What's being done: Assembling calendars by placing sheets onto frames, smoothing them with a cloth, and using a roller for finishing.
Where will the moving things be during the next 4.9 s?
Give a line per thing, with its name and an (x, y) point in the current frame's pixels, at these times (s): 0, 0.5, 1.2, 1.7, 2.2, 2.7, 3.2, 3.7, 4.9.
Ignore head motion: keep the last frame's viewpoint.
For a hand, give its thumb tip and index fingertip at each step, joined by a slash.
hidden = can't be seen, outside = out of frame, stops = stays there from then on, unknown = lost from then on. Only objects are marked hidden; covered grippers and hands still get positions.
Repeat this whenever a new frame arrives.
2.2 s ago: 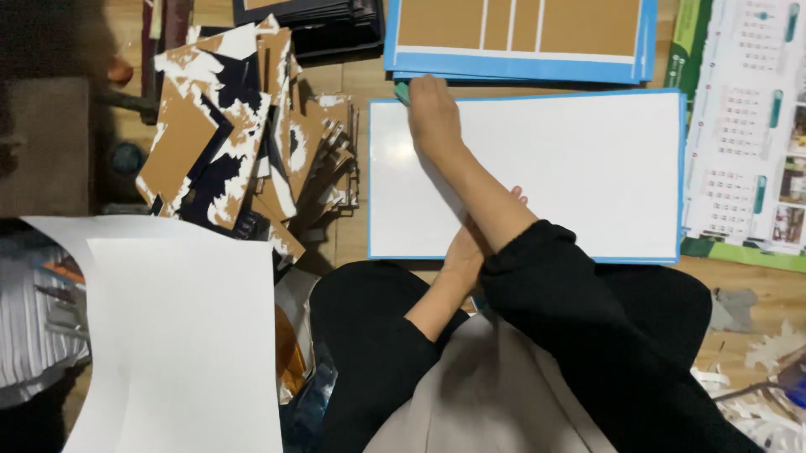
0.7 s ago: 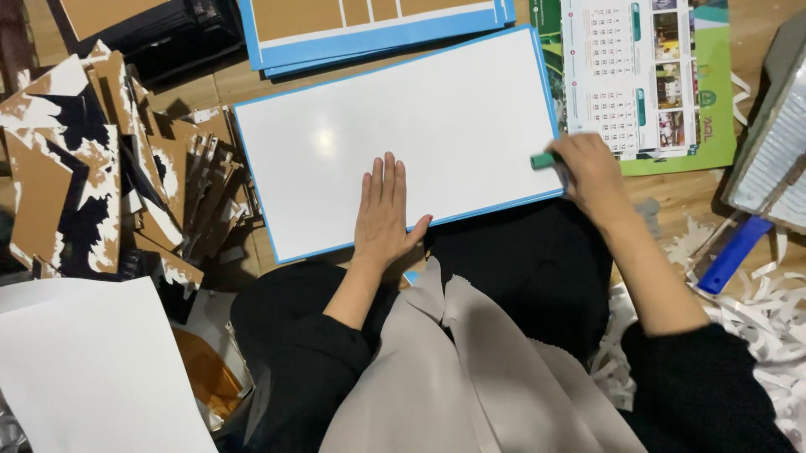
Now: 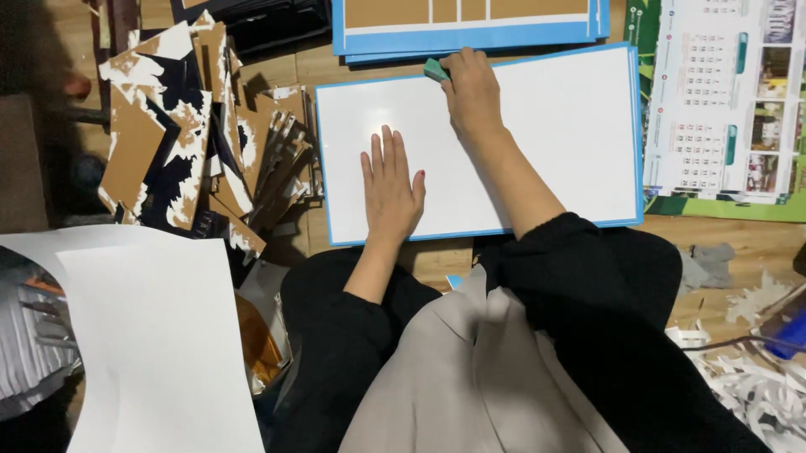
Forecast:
small green scraper tool: (436, 70) (640, 183) hidden hidden hidden hidden hidden hidden hidden
grey cloth: (705, 267) (705, 267) (720, 240) (505, 88) (496, 153) (493, 141) (454, 77) (467, 189) (502, 212)
left hand: (420, 169)/(396, 133) (471, 196)/(450, 151) (432, 173)/(403, 135) (439, 170)/(405, 131) (437, 166)/(403, 129) (439, 168)/(405, 129) (419, 160)/(379, 129) (415, 162)/(371, 129) (428, 159)/(385, 126)
right hand: (447, 87)/(443, 71) (633, 200)/(660, 187) (744, 239)/(747, 231) (480, 114)/(479, 108) (482, 177)/(482, 174) (486, 188)/(486, 188) (441, 113)/(438, 114) (456, 237)/(456, 236) (515, 160)/(514, 153)

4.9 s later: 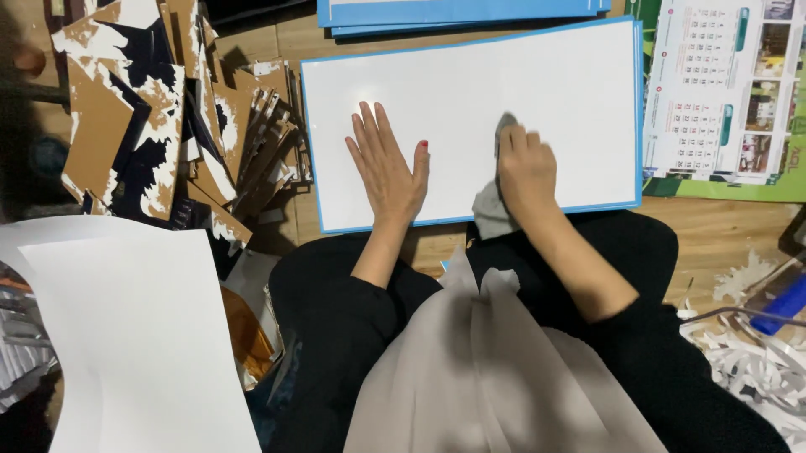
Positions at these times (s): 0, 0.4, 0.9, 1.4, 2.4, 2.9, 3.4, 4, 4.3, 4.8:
grey cloth: (496, 195) (471, 273) (480, 254) (493, 262) stops
blue frame with brown cardboard panels: (460, 9) (460, 9) (460, 9) (460, 9) (460, 9) outside outside (473, 134) (464, 132) (464, 132)
paint roller with blue handle: (787, 302) (787, 302) (787, 302) (787, 302) (787, 302) (787, 302) (787, 302) (787, 302) (787, 302) outside
left hand: (423, 140)/(377, 105) (415, 146)/(374, 112) (346, 179)/(303, 158) (345, 175)/(309, 157) (310, 99)/(278, 72) (328, 6)/(319, 24) outside (350, 215)/(317, 186) (514, 212)/(496, 165) (573, 212)/(572, 164)
right hand: (512, 142)/(511, 134) (491, 255)/(500, 269) (492, 265)/(496, 244) (622, 169)/(645, 158) (674, 65)/(666, 68) outside outside (636, 173)/(666, 141) outside outside

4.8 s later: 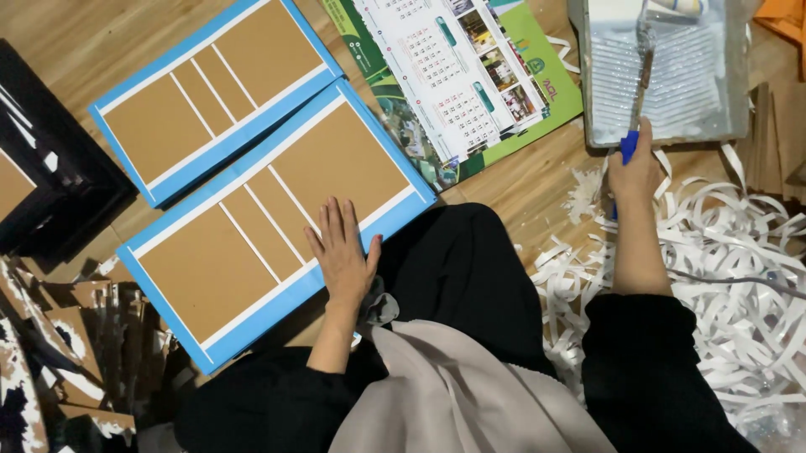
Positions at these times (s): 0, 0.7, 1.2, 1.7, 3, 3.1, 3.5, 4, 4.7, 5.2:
paint roller with blue handle: (633, 126) (618, 141) (522, 110) (490, 104) (474, 34) (470, 27) outside outside (374, 11) outside
left hand: (377, 235)/(347, 202) (376, 237)/(346, 206) (378, 232)/(344, 199) (458, 168)/(453, 152) (454, 160)/(447, 151) (456, 159)/(448, 151) (452, 165)/(446, 155) (453, 175)/(448, 158) (447, 167)/(444, 154) (438, 169)/(442, 156)
right hand: (619, 156)/(645, 120) (614, 165)/(630, 136) (513, 136)/(527, 121) (501, 153)/(510, 121) (491, 72)/(479, 46) (480, 59)/(470, 32) (447, 27)/(436, 2) (409, 29)/outside (417, 50)/(389, 22) (643, 33)/(634, 9)

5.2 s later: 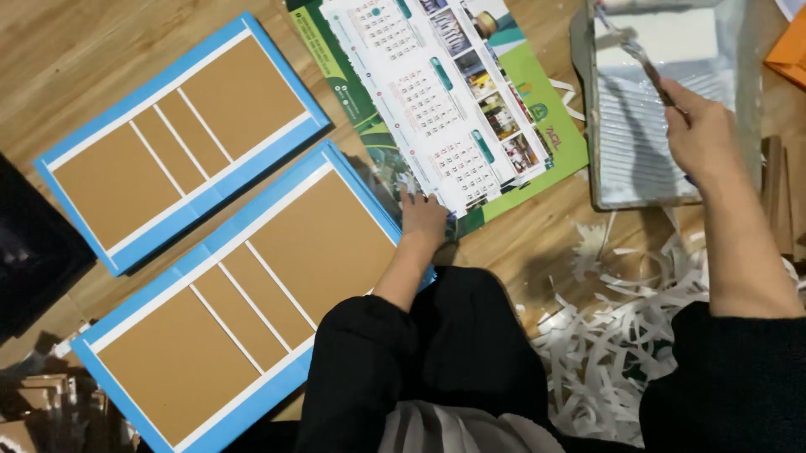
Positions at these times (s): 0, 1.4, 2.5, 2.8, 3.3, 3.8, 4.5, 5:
paint roller with blue handle: (665, 94) (420, 43) (496, 246) (474, 209) (511, 265) (544, 284) (545, 285) (514, 208)
left hand: (437, 230)/(441, 213) (438, 223)/(434, 212) (435, 248)/(433, 240) (406, 241)/(385, 211) (398, 237)/(368, 208) stops
right hand: (668, 114)/(656, 84) (433, 71)/(418, 46) (494, 250)/(477, 220) (474, 218)/(452, 194) (505, 263)/(484, 239) (532, 270)/(518, 245) (543, 276)/(525, 246) (510, 217)/(495, 178)

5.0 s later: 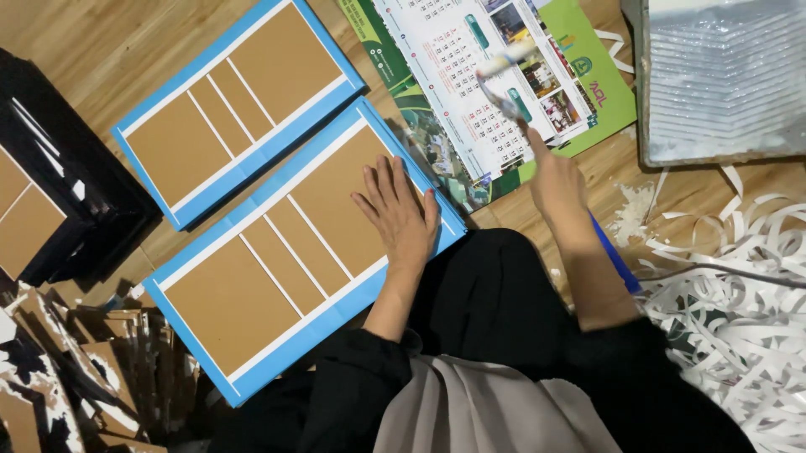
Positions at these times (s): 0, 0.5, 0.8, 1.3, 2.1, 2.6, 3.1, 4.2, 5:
paint roller with blue handle: (548, 161) (546, 130) (552, 84) (611, 205) outside (606, 181) (634, 181) (678, 183) (678, 183)
right hand: (543, 170)/(529, 131) (537, 141)/(531, 109) (539, 89)/(532, 65) (596, 192)/(586, 166) outside (593, 168)/(586, 143) (638, 202)/(661, 175) (566, 117)/(604, 112) (585, 117)/(599, 115)

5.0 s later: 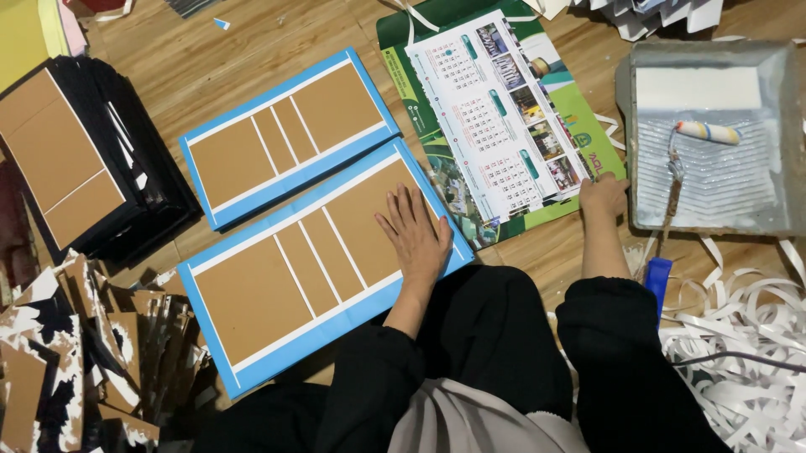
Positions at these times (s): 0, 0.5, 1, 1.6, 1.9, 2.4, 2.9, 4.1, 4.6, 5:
right hand: (586, 182)/(598, 182) (599, 178)/(602, 180) (566, 183)/(580, 180) (478, 225)/(505, 204) (497, 228)/(506, 208) (493, 224)/(495, 214) (492, 223)/(494, 216) (492, 198)/(491, 184) (588, 143)/(590, 145) (592, 148)/(589, 152)

